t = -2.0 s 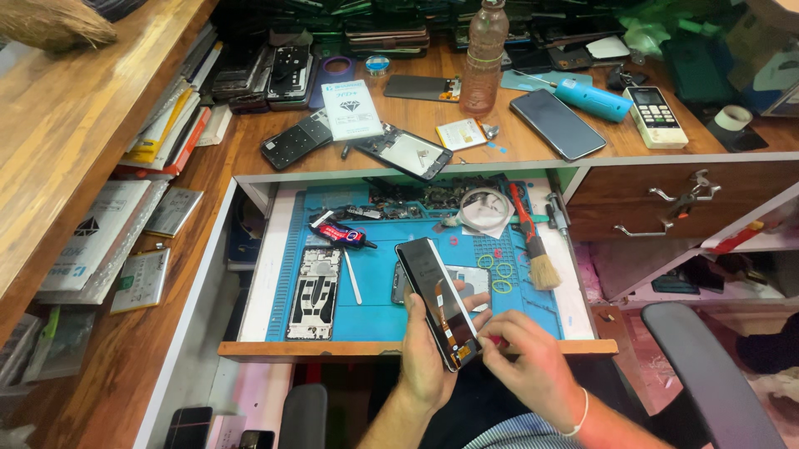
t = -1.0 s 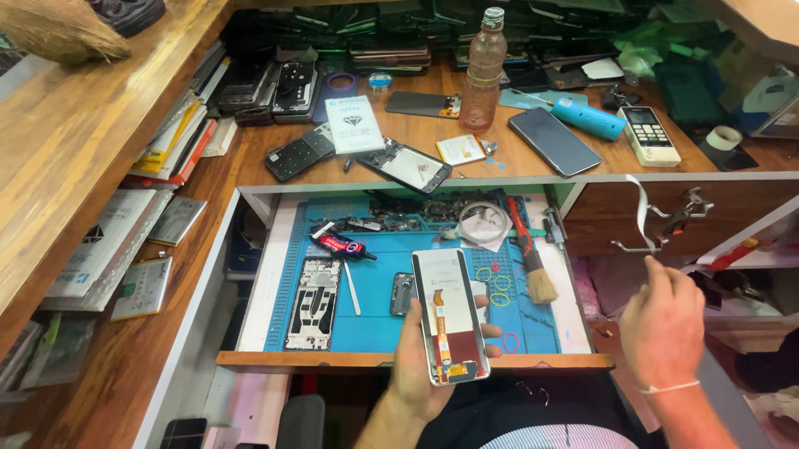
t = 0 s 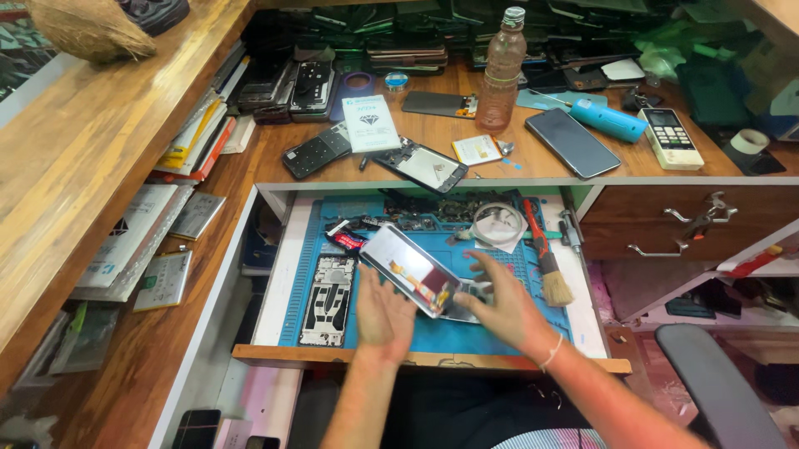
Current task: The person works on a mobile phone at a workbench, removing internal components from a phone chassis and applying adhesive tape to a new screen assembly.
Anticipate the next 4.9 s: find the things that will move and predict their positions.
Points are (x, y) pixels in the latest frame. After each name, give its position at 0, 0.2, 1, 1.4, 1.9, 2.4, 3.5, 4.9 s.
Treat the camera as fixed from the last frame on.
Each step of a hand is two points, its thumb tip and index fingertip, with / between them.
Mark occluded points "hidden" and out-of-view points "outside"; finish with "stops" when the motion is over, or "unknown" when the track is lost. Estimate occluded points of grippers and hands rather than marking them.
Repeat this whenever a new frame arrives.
phone screen assembly with orange flex cable: (409, 269) (390, 255) (420, 252) (423, 267) stops
black and silver phone chassis: (457, 303) (444, 296) (466, 308) (477, 308) (373, 288) (393, 338) (493, 377) (539, 393)
black, red and blue glue tube: (346, 237) (346, 237) (346, 237) (346, 237) (346, 237) (345, 243) (528, 326) (530, 377)
left hand: (362, 264)/(394, 248) (341, 256)/(363, 240) (360, 254)/(389, 237) (377, 274)/(395, 279) (316, 269)/(359, 260) (381, 295)/(411, 309) (448, 316)/(476, 344) (491, 335)/(504, 343)
right hand: (455, 299)/(470, 251) (449, 297)/(466, 246) (479, 341)/(472, 278) (489, 346)/(487, 280) (401, 200)/(392, 191) (353, 235)/(337, 227) (512, 290)/(507, 285) (522, 342)/(518, 342)

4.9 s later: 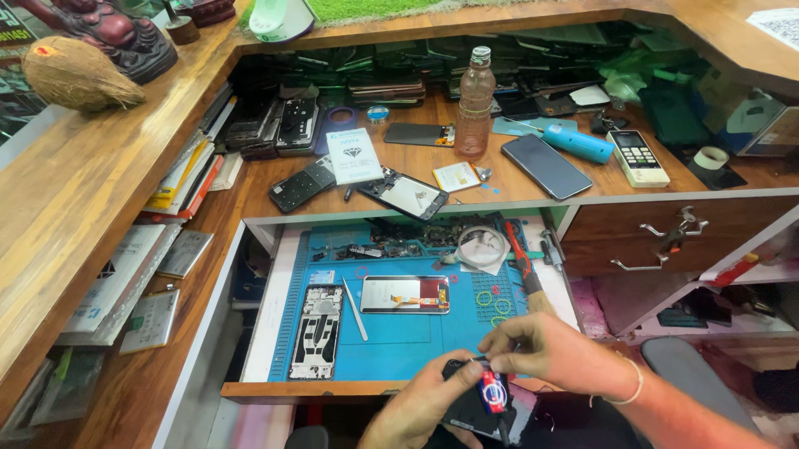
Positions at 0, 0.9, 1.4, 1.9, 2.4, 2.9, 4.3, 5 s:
black and silver phone chassis: (484, 407) (470, 327) (477, 317) (485, 284) (499, 292) (523, 315) (530, 312) (554, 339)
black, red and blue glue tube: (494, 394) (518, 342) (538, 346) (585, 330) (578, 337) (591, 364) (630, 352) (698, 318)
left hand: (467, 356)/(482, 363) (491, 346)/(480, 339) (502, 344)/(490, 335) (507, 297)/(495, 290) (527, 327)/(511, 312) (524, 333)/(523, 329) (509, 331)/(519, 335) (584, 392)/(564, 387)
right hand: (494, 360)/(492, 360) (530, 342)/(517, 328) (546, 342)/(528, 330) (586, 333)/(559, 319) (583, 331)/(562, 328) (585, 378)/(576, 350) (647, 353)/(615, 332) (722, 315)/(685, 297)

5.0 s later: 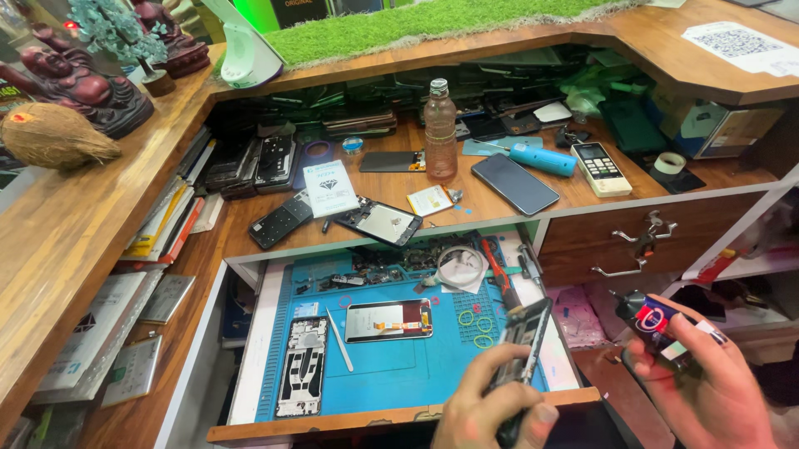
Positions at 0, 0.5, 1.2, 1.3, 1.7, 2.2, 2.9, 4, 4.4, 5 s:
black and silver phone chassis: (521, 358) (499, 355) (466, 329) (464, 332) (461, 347) (470, 361) (471, 365) (473, 368) (469, 369) (425, 366)
black, red and blue glue tube: (662, 324) (653, 329) (495, 388) (488, 386) (471, 380) (476, 394) (474, 397) (480, 400) (545, 336) (502, 403)
left hand: (551, 409)/(535, 405) (436, 339)/(479, 343) (371, 303)/(424, 295) (376, 304)/(423, 299) (395, 330)/(428, 326) (412, 335)/(441, 337) (415, 337)/(443, 341) (417, 339)/(444, 342) (408, 334)/(447, 339) (355, 343)/(414, 313)
right hand: (685, 319)/(651, 303) (677, 330)/(647, 311) (493, 404)/(466, 368) (480, 399)/(456, 366) (467, 397)/(449, 369) (470, 411)/(454, 383) (470, 412)/(453, 387) (481, 414)/(461, 394) (550, 338)/(539, 319) (496, 396)/(481, 380)

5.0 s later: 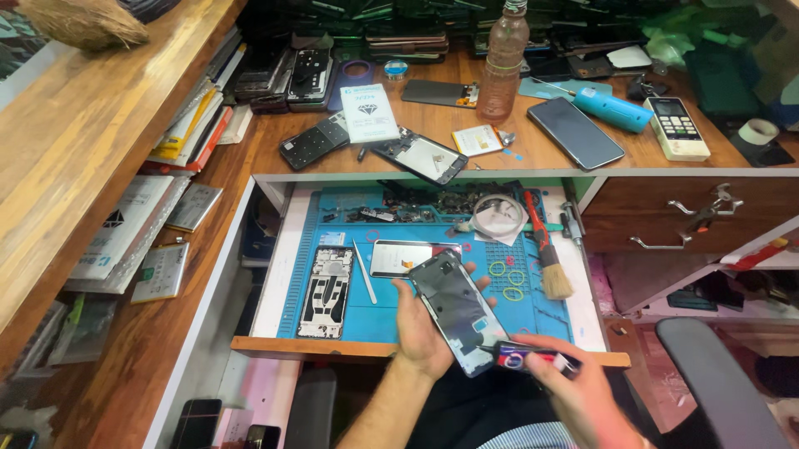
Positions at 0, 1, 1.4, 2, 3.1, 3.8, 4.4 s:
black and silver phone chassis: (458, 312) (476, 325) stops
black, red and blue glue tube: (532, 359) (482, 297) (483, 299) (486, 303) (487, 312) (492, 322) (494, 324)
left hand: (386, 279)/(453, 256) (429, 273)/(470, 258) stops
right hand: (528, 352)/(511, 334) (475, 305)/(474, 277) (477, 306)/(475, 278) (477, 310)/(473, 282) (481, 316)/(476, 289) (487, 328)/(480, 303) (487, 330)/(480, 303)

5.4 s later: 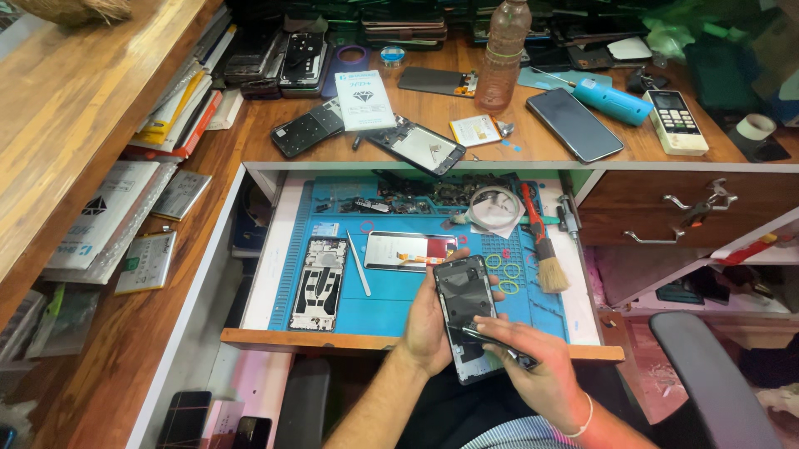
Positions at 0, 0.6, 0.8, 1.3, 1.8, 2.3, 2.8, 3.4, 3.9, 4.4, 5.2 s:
black, red and blue glue tube: (501, 345) (503, 361) (505, 369) (511, 386) (515, 385) (493, 379) (479, 370) (477, 373) (477, 373) (480, 374) (489, 380)
left hand: (426, 264)/(469, 250) (424, 263)/(466, 249) (424, 263)/(465, 250) (423, 263)/(465, 250) (420, 263)/(464, 250) (455, 271)/(495, 287) stops
right hand: (487, 348)/(482, 325) (493, 365)/(484, 343) (494, 373)/(486, 351) (500, 392)/(489, 369) (511, 398)/(497, 374) (483, 391)/(470, 359) (467, 380)/(456, 351) (466, 381)/(454, 354) (466, 382)/(453, 355) (469, 385)/(455, 359) (479, 388)/(465, 363)

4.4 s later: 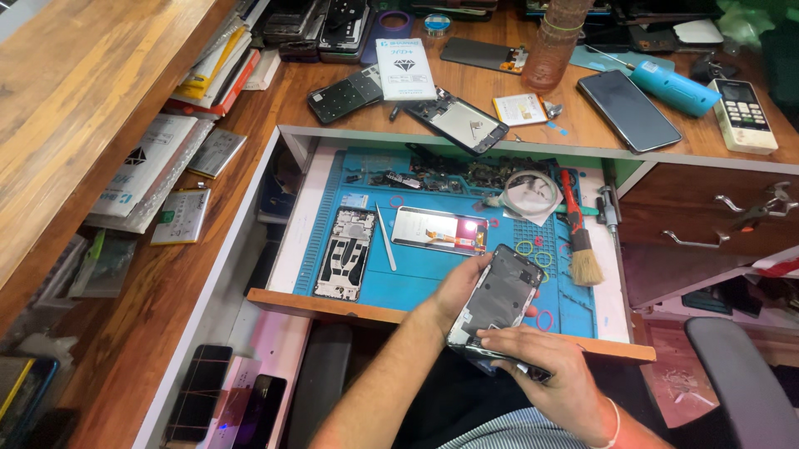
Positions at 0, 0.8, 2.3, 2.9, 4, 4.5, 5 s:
black and silver phone chassis: (494, 308) (495, 307) (496, 308) (514, 269) (507, 282) stops
black, red and blue glue tube: (509, 358) (518, 365) (572, 360) (614, 329) (560, 277) (526, 259) (525, 259)
left hand: (493, 255)/(533, 276) (491, 254)/(532, 275) (492, 254)/(534, 274) (427, 233)/(481, 225) (464, 242)/(531, 247) (471, 248)/(522, 248) (473, 249)/(522, 247)
right hand: (496, 368)/(486, 340) (506, 371)/(495, 345) (563, 379)/(548, 356) (627, 315)/(587, 301) (548, 278)/(551, 246) (517, 260)/(521, 233) (517, 261)/(521, 235)

